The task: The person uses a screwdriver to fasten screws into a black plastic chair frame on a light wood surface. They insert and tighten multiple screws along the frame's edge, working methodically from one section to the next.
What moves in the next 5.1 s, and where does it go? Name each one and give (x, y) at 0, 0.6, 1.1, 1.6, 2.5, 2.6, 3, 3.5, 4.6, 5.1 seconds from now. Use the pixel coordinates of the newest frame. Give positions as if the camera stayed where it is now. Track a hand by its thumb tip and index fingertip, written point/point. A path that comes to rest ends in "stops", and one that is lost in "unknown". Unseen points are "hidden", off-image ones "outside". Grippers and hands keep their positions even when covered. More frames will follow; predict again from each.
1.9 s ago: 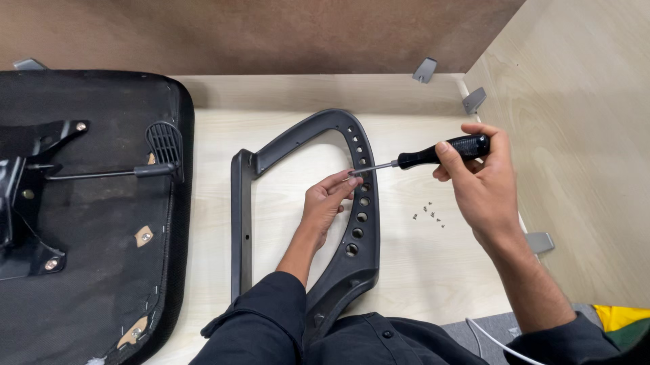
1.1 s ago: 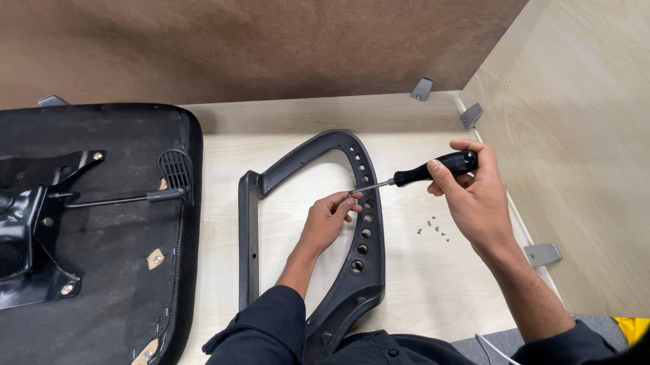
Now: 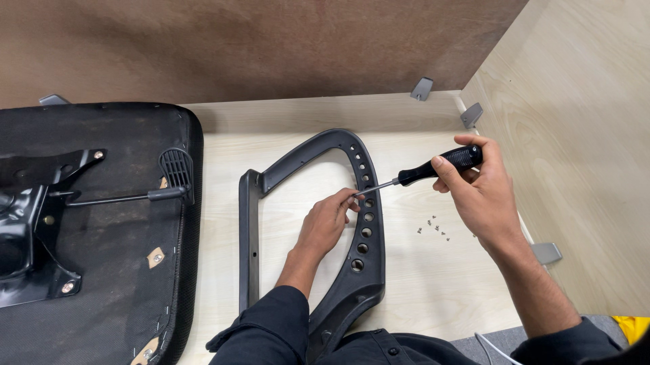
black-handled screwdriver: (420, 171) (418, 173) (420, 178) (415, 179) (411, 181) (410, 180) (401, 181) (386, 191) (404, 185) (415, 180)
small metal screw: (354, 195) (355, 195) (357, 198) (357, 201) (351, 198) (348, 196) (341, 193) (338, 194) (347, 186) (358, 183)
left hand: (352, 200)/(362, 204) (353, 198)/(361, 204) (351, 200)/(360, 209) (353, 203)/(359, 207) (346, 200)/(353, 197) (344, 197)/(352, 194) (336, 193)/(342, 195) (334, 192)/(340, 194) (343, 186)/(350, 190) (344, 186)/(358, 193)
right hand: (441, 162)/(458, 142) (438, 163)/(454, 146) (436, 163)/(449, 164) (430, 169)/(440, 156) (429, 172)/(437, 161) (429, 172)/(437, 161) (418, 180)/(427, 164) (396, 195)/(410, 179) (423, 186)/(436, 173) (429, 181)/(446, 165)

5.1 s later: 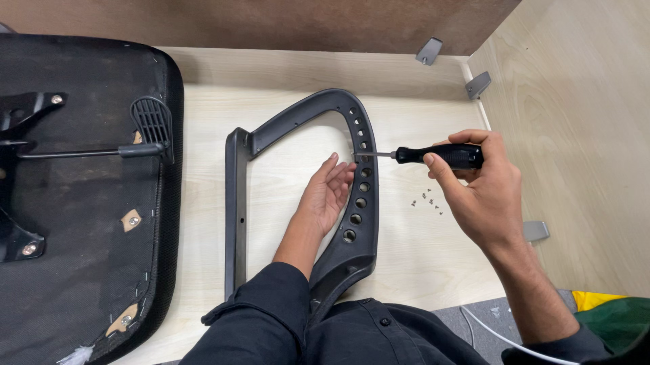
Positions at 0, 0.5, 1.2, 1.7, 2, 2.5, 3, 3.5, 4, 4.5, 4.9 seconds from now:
black-handled screwdriver: (418, 155) (421, 159) (414, 158) (404, 156) (397, 156) (399, 146) (370, 164) (389, 140) (381, 147) (380, 147) (373, 148)
left hand: (336, 155)/(349, 164) (353, 174)/(359, 167) (356, 175)/(362, 165) (354, 166)/(361, 164) (353, 166)/(360, 164) (352, 164)/(357, 167) (354, 166)/(354, 169) (352, 164)/(358, 170) (360, 171)/(363, 172) (357, 172)/(360, 170) (356, 168)/(358, 167)
right hand: (435, 157)/(454, 140) (431, 160)/(449, 142) (423, 163)/(440, 144) (411, 161)/(427, 142) (397, 160)/(411, 141) (383, 146)/(414, 134) (360, 175)/(363, 159) (379, 145)/(398, 134) (386, 156)/(386, 136) (386, 148)/(405, 144) (374, 154)/(379, 137)

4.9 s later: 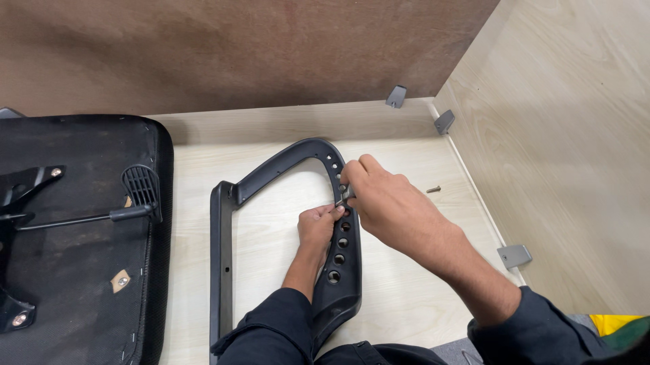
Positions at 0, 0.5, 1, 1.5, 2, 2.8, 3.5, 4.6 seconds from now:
black-handled screwdriver: (347, 193) (352, 192) (357, 193) (357, 191) (356, 191) (364, 188) (360, 190) (371, 181)
right hand: (349, 198)/(352, 182) (354, 199)/(347, 186) (364, 200)/(361, 191) (358, 202)/(352, 174) (353, 192)/(369, 173) (364, 202)/(365, 169) (364, 196)/(361, 181) (374, 176)/(382, 151)

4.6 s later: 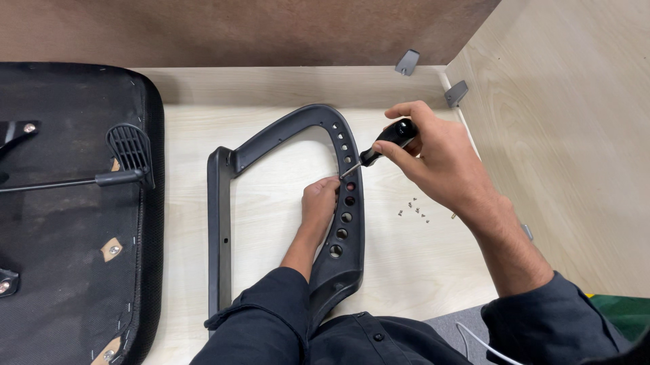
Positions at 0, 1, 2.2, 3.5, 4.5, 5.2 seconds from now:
black-handled screwdriver: (378, 150) (373, 163) (372, 164) (364, 166) (334, 172) (340, 173)
left hand: (339, 184)/(351, 185) (343, 179)/(340, 180) (351, 180)/(342, 182) (370, 180)/(342, 183) (362, 183)/(338, 180) (364, 181)/(340, 184)
right hand: (382, 144)/(392, 117) (378, 176)/(374, 152) (379, 175)/(378, 151) (366, 180)/(369, 154) (338, 169)/(358, 167) (338, 170)/(356, 151)

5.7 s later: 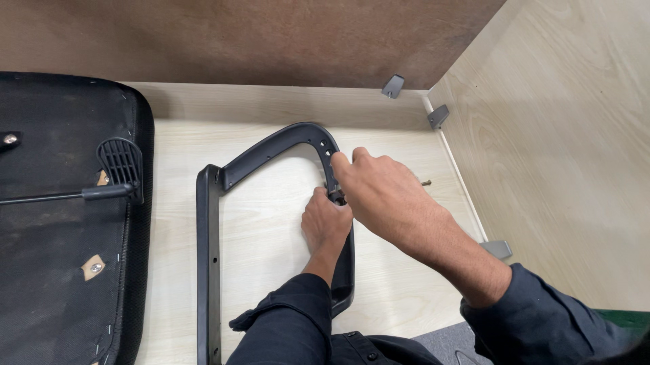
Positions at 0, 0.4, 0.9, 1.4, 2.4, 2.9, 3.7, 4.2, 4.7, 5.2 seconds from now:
black-handled screwdriver: (338, 193) (341, 188) (347, 182) (349, 186) (343, 192) (349, 189) (385, 169) (368, 187) (340, 187) (344, 187)
right hand: (350, 184)/(351, 168) (357, 192)/(344, 168) (360, 181)/(365, 169) (364, 187)/(358, 176) (361, 188)/(365, 177) (361, 190)/(356, 174) (392, 172)/(401, 152) (372, 193)/(380, 174) (349, 188)/(354, 181) (351, 193)/(348, 184)

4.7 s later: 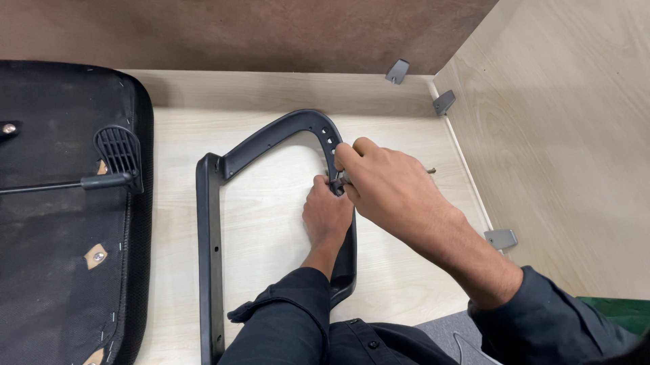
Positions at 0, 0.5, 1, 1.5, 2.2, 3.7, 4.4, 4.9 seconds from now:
left hand: (352, 183)/(333, 187) (353, 189)/(338, 200) (360, 190)/(335, 196) (357, 192)/(338, 197) (359, 190)/(337, 197) (352, 197)/(334, 200) (356, 194)/(337, 200) (358, 194)/(343, 205)
right hand: (351, 179)/(356, 171) (353, 184)/(350, 175) (364, 190)/(360, 162) (358, 181)/(360, 177) (362, 187)/(357, 179) (371, 194)/(365, 186) (358, 182)/(359, 182) (373, 189)/(354, 178)

